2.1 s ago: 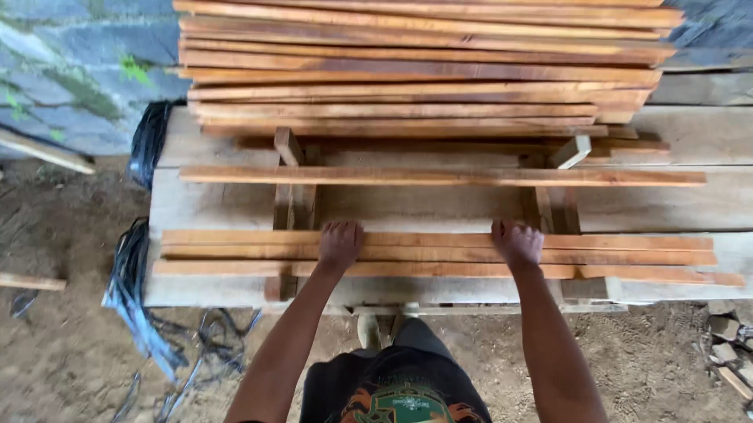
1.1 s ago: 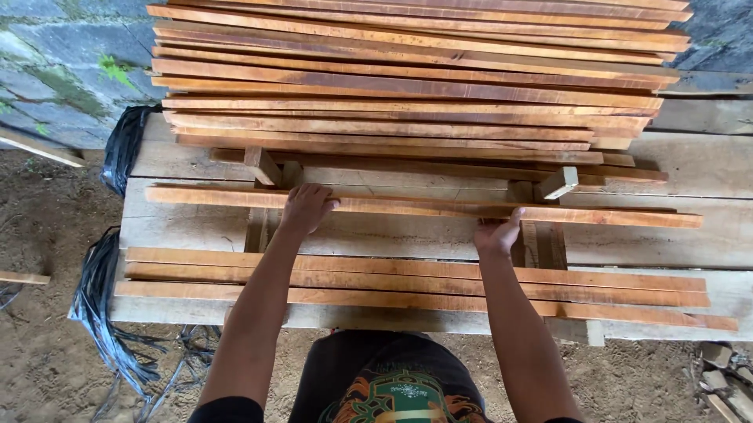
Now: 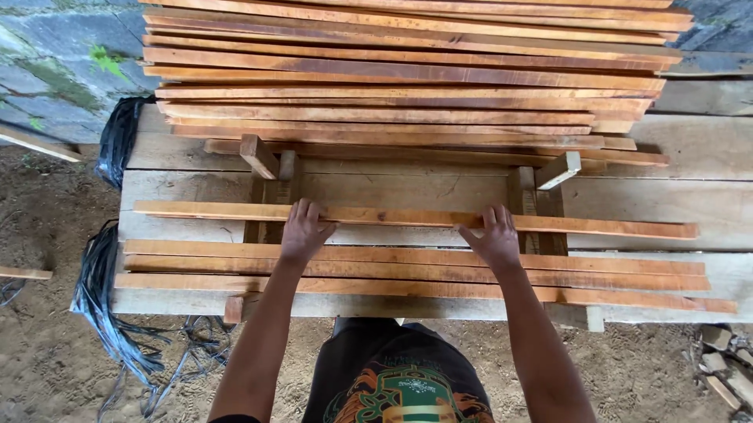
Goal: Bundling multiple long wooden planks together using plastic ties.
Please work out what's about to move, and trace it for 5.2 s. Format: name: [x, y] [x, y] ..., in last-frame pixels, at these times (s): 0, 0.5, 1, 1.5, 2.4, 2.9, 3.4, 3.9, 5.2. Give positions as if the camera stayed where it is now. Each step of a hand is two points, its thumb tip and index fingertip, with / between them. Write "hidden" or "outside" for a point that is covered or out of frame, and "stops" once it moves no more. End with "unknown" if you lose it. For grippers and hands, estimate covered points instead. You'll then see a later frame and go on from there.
long wooden plank: [412, 217] [410, 229] [409, 241] [403, 241] [401, 244] [389, 257] [341, 257] [342, 259] [320, 264]
left hand: [335, 228]/[320, 215] [334, 219]/[320, 222] [329, 232]/[324, 234] [329, 227]/[322, 232] [337, 228]/[325, 229] [220, 249]/[210, 226] [210, 251]/[199, 227] [202, 247]/[193, 225] [103, 257]/[107, 259]
right hand: [457, 230]/[480, 219] [466, 225]/[476, 227] [468, 240]/[476, 238] [467, 236]/[476, 241] [454, 238]/[462, 244] [323, 246]/[347, 240] [289, 247]/[314, 237] [291, 244]/[312, 235] [182, 248]/[212, 225]

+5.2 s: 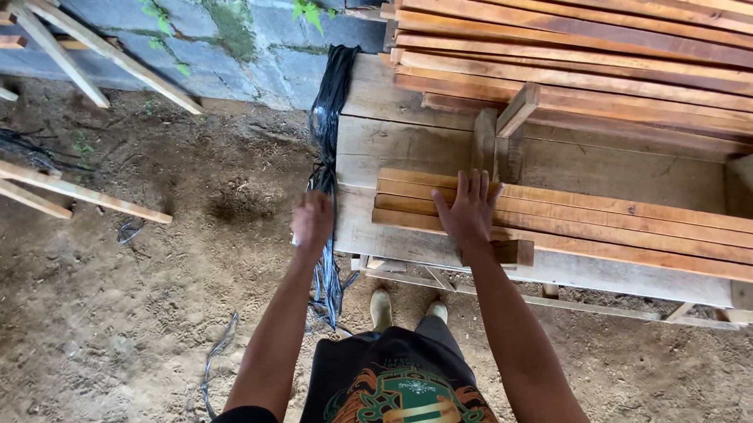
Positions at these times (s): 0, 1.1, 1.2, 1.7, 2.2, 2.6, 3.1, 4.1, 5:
black plastic tie: [320, 217] [298, 197] [294, 187] [326, 149] [424, 146] [375, 167] [374, 190] [474, 171] [466, 203]
left hand: [328, 198]/[324, 201] [296, 155]/[279, 162] [286, 145]/[272, 149] [352, 137]/[336, 129] [390, 182]/[382, 182] [325, 215]/[322, 218] [351, 246]/[353, 246] [442, 250]/[458, 252] [482, 176]/[483, 185]
right hand: [435, 194]/[461, 174] [434, 194]/[459, 177] [433, 195]/[459, 178] [444, 171]/[434, 170] [499, 79]/[490, 77] [444, 113]/[434, 113] [410, 136]/[409, 148] [479, 137]/[471, 147] [485, 155]/[475, 154]

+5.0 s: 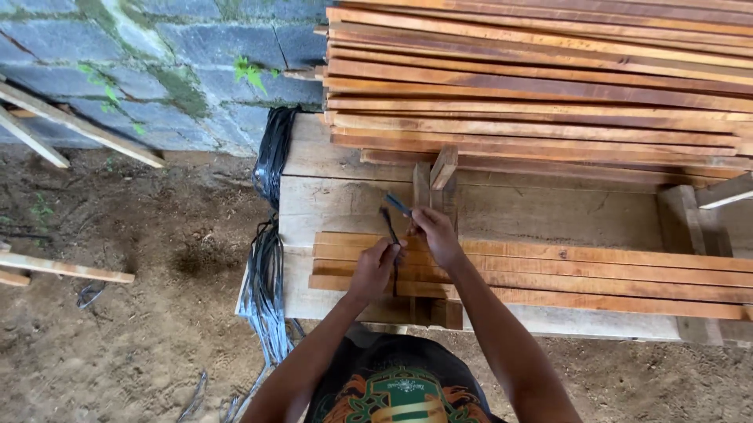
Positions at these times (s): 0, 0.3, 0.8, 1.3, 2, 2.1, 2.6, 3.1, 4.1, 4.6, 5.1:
black plastic tie: [395, 264] [393, 258] [397, 251] [397, 257] [397, 256] [399, 254] [395, 250] [394, 249] [394, 253] [396, 240] [396, 241]
left hand: [401, 243]/[405, 250] [400, 238]/[400, 239] [400, 249]/[398, 259] [393, 241]/[406, 251] [370, 251]/[374, 259] [373, 247]/[377, 256] [394, 234]/[400, 251] [388, 234]/[394, 252] [385, 243]/[387, 242] [399, 223]/[396, 238] [396, 217]/[395, 241]
right hand: [415, 211]/[408, 209] [408, 225]/[406, 217] [408, 221]/[405, 223] [412, 241]/[403, 233] [419, 229]/[420, 228] [412, 224]/[423, 231] [402, 183]/[401, 193] [379, 202]/[386, 215] [383, 198]/[379, 212] [386, 191]/[391, 204] [386, 205]/[388, 216]

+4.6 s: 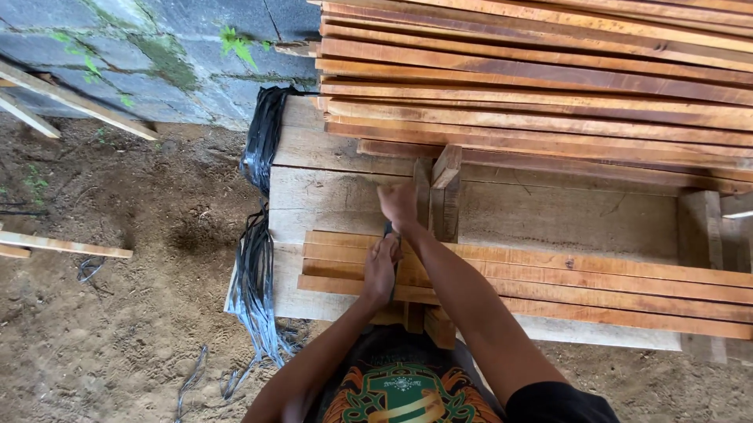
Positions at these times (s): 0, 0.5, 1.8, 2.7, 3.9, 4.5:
black plastic tie: [392, 249] [392, 250] [388, 254] [391, 272] stops
left hand: [395, 234]/[391, 249] [391, 229]/[390, 255] [385, 246]/[382, 269] [395, 231]/[387, 242] [388, 238]/[385, 249] [400, 251]/[392, 245]
right hand: [382, 193]/[387, 208] [382, 207]/[384, 219] [382, 205]/[385, 218] [427, 215]/[433, 228] [404, 270]/[391, 253] [400, 220]/[393, 210]

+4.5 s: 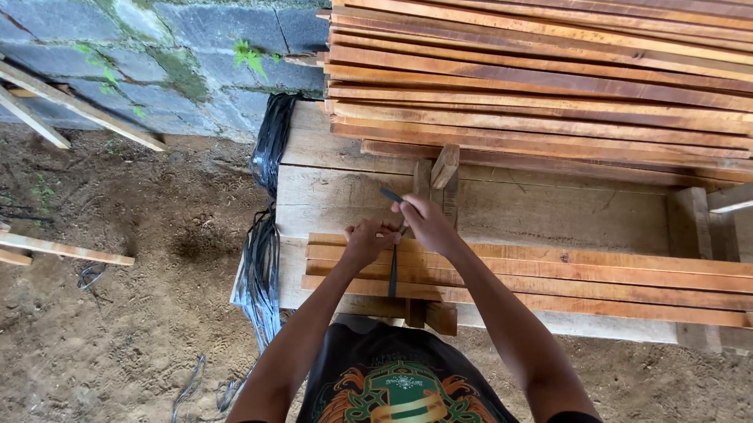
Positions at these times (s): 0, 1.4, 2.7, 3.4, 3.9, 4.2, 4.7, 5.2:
black plastic tie: [394, 258] [396, 258] [392, 258] [393, 237] [391, 267] [355, 304] stops
left hand: [403, 235]/[396, 231] [393, 243]/[397, 235] [396, 240]/[391, 237] [395, 249]/[389, 250] [372, 252]/[367, 245] [327, 257]/[307, 256] [341, 260]/[312, 256] [332, 267]/[314, 260]
right hand: [404, 202]/[396, 195] [401, 241]/[404, 244] [399, 238]/[398, 236] [388, 209]/[403, 217] [395, 199]/[409, 195] [362, 237]/[372, 242] [357, 264]/[366, 241] [364, 266]/[368, 246]

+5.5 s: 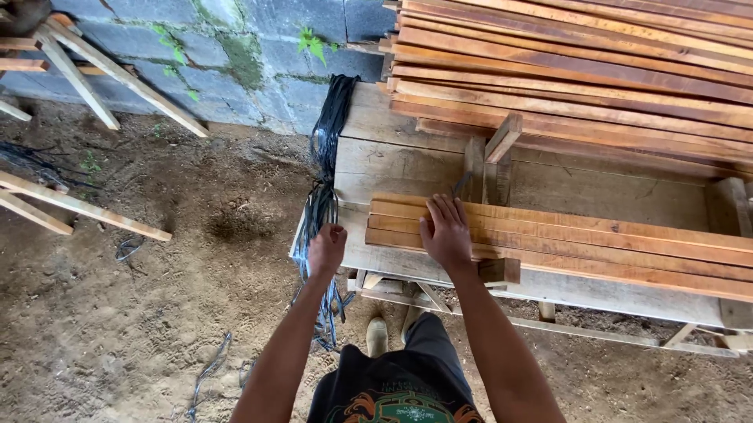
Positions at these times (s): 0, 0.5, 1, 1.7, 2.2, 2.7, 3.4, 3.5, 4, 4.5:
black plastic tie: hidden [325, 231] [341, 212] [565, 241] [664, 265] [716, 250] [728, 228] [729, 229] [732, 236] [721, 242]
left hand: [346, 232]/[342, 233] [332, 238]/[327, 241] [340, 195]/[337, 196] [520, 220]/[523, 217] [636, 258]/[634, 253] [602, 226]/[603, 226] [742, 306]/[739, 242] [739, 309]/[731, 242] [712, 298]/[714, 242] [713, 327]/[721, 324]
right hand: [423, 217]/[428, 201] [422, 217]/[427, 201] [418, 217]/[425, 201] [598, 261]/[590, 252] [698, 279]/[688, 271] [751, 265]/[741, 257] [710, 211]/[705, 223] [709, 213]/[701, 224] [717, 225]/[702, 233] [715, 238]/[699, 242]

